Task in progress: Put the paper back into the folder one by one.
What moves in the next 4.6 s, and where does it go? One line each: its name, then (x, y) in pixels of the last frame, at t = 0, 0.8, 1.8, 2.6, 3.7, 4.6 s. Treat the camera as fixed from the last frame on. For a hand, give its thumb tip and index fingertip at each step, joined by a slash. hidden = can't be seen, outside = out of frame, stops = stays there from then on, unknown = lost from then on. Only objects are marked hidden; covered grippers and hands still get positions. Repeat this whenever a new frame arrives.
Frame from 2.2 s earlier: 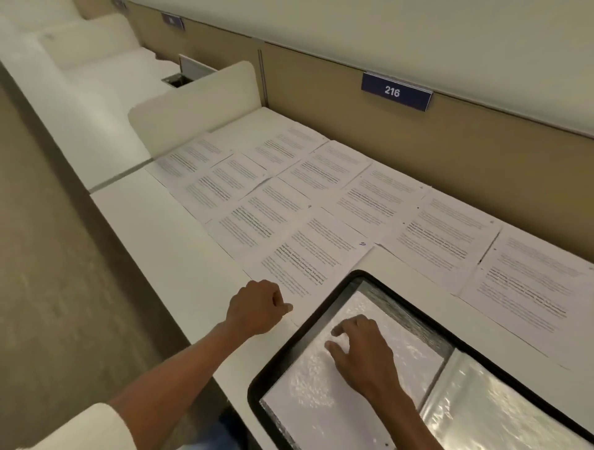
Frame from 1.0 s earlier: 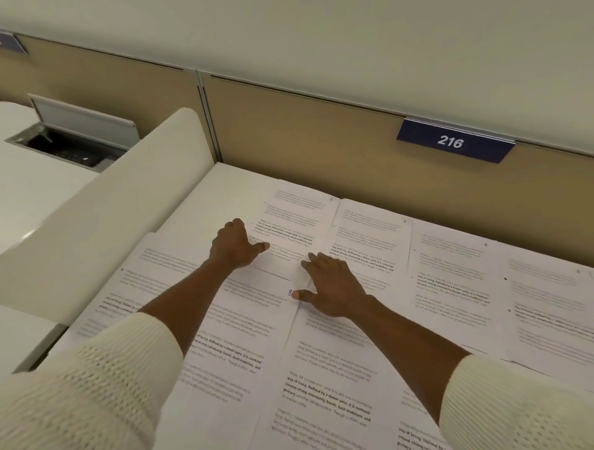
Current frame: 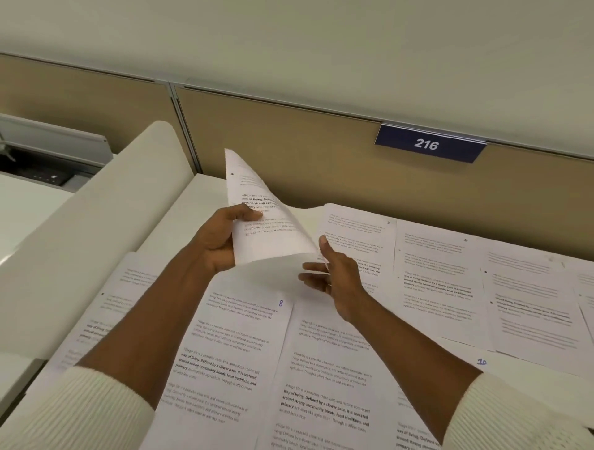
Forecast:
printed paper sheet numbered 2: (266, 223) (428, 389) outside outside outside outside
left hand: (262, 220)/(266, 207) (405, 391)/(397, 379) outside outside outside outside
right hand: (317, 240)/(315, 252) (486, 409)/(475, 379) outside outside outside outside

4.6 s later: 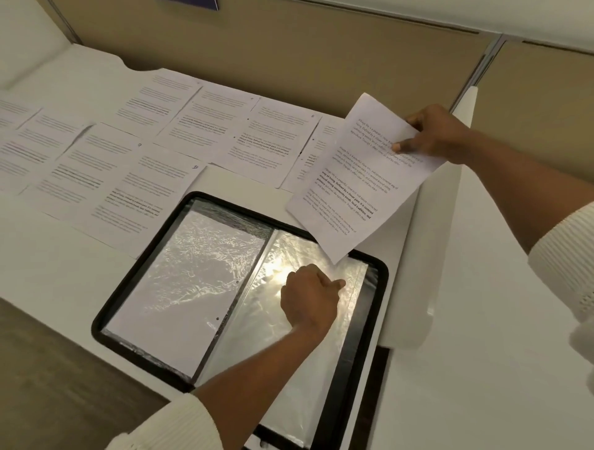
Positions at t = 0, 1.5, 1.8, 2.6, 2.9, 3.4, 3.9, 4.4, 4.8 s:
printed paper sheet numbered 2: (364, 178) (336, 182) (322, 188) (326, 193) (326, 195) (327, 201) (327, 205) stops
left hand: (342, 279)/(327, 287) (335, 273)/(319, 276) (336, 273)/(319, 276) (332, 274)/(321, 280) (333, 278)/(320, 282) (333, 289)/(322, 289) (336, 287)/(324, 285) (358, 315)/(329, 261) (368, 326)/(341, 264)
right hand: (391, 154)/(399, 147) (357, 146)/(351, 138) (344, 154)/(340, 145) (346, 158)/(343, 146) (348, 161)/(346, 151) (357, 165)/(355, 158) (355, 168)/(351, 158) (351, 174)/(354, 165) (348, 175)/(351, 168)

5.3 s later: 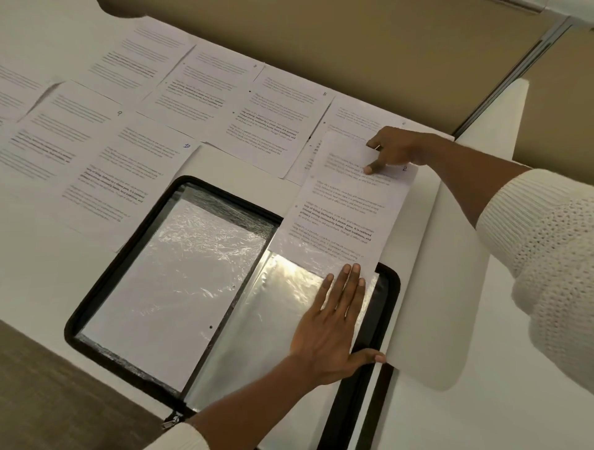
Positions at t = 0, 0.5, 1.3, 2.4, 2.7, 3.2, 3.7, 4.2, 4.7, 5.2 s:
printed paper sheet numbered 2: (343, 206) (334, 228) (318, 278) (295, 340) (291, 346) (288, 352) (288, 352) (234, 353) (170, 297) (180, 294)
clear plastic folder sleeve: (280, 336) (280, 336) (280, 336) (280, 336) (280, 336) (280, 336) (287, 347) (234, 349) (170, 292) (182, 289)
left hand: (384, 351)/(361, 279) (392, 355)/(371, 281) (331, 341)/(295, 282) (329, 351)/(302, 285) (326, 352)/(302, 287) (319, 345)/(301, 285) (306, 343)/(296, 289) (269, 320)/(265, 306) (132, 249)/(133, 256) (139, 256)/(124, 258)
right hand: (362, 174)/(366, 166) (354, 192)/(358, 184) (335, 211)/(333, 202) (305, 248)/(315, 266) (321, 273)/(323, 265) (323, 277)/(345, 271) (316, 326)/(366, 308) (262, 364)/(260, 334) (150, 355)/(174, 314) (165, 354)/(180, 320)

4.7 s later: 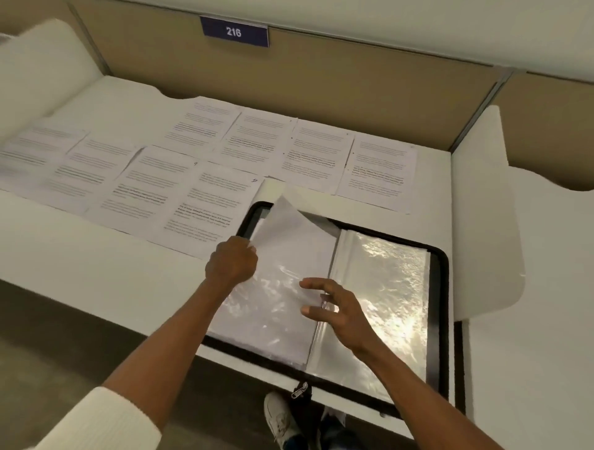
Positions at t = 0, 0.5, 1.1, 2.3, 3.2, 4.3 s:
printed paper sheet numbered 2: (277, 288) (276, 290) (268, 276) stops
printed paper sheet numbered 3: (200, 127) (200, 127) (200, 127) (200, 127) (197, 121) (219, 191)
clear plastic folder sleeve: (277, 283) (277, 285) (269, 271) stops
left hand: (252, 249)/(248, 256) (245, 260)/(232, 264) (244, 258)/(233, 257) (164, 127)/(150, 125) (180, 118)/(173, 118) (193, 167)/(197, 164)
right hand: (302, 308)/(302, 285) (288, 327)/(288, 305) (294, 303)/(293, 294) (185, 145)/(194, 135) (185, 152)/(194, 145) (228, 191)/(238, 184)

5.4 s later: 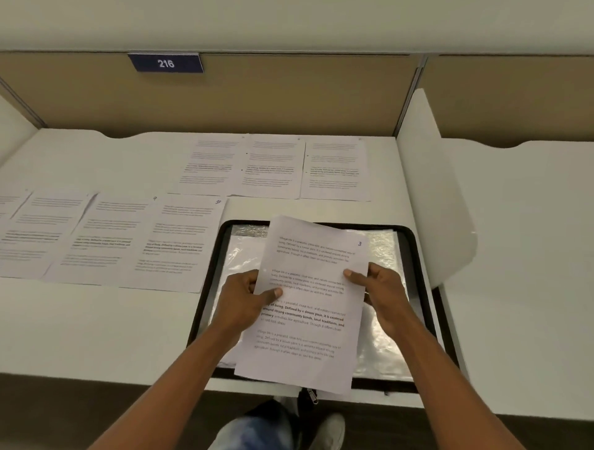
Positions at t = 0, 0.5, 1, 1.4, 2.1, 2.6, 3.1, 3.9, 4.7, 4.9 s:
printed paper sheet numbered 3: (304, 305) (315, 283) (344, 252) (369, 194) (373, 167) (367, 163) (370, 168) (368, 175) (346, 192) (347, 193)
clear plastic folder sleeve: (376, 311) (376, 311) (376, 311) (376, 311) (376, 311) (353, 302) (355, 300) stops
left hand: (282, 291)/(278, 280) (291, 271)/(289, 264) (312, 251)/(302, 249) (357, 257)/(346, 259) (390, 241)/(376, 243) (381, 234)/(376, 246) (384, 239)/(380, 245) stops
right hand: (345, 275)/(346, 266) (356, 241)/(356, 228) (350, 219)/(359, 213) (372, 161)/(378, 153) (373, 136)/(374, 132) (372, 129)/(370, 125) (374, 131)/(368, 129) (371, 141)/(366, 141) (354, 162)/(346, 158) (355, 164)/(347, 158)

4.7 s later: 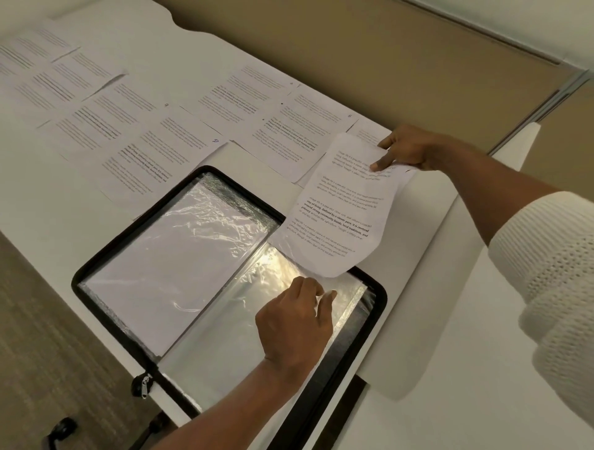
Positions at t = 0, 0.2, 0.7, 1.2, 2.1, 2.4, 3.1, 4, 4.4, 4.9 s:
printed paper sheet numbered 3: (341, 206) (342, 207) (341, 208) (344, 210) (349, 204) (347, 209) (327, 241) (312, 273) (290, 311) (260, 343)
left hand: (331, 292)/(317, 292) (326, 295)/(319, 297) (314, 307)/(313, 309) (347, 304)/(319, 282) (364, 358)/(339, 283) (364, 368)/(344, 294) (367, 366)/(346, 292) (299, 348)/(273, 285) (296, 353)/(274, 288) (289, 358)/(273, 289)
right hand: (373, 176)/(370, 166) (373, 179)/(373, 167) (376, 173)/(373, 166) (377, 174)/(376, 163) (375, 177)/(376, 171) (376, 178)/(374, 171) (349, 206)/(349, 196) (341, 214)/(334, 204) (326, 240)/(317, 236) (285, 253)/(297, 267)

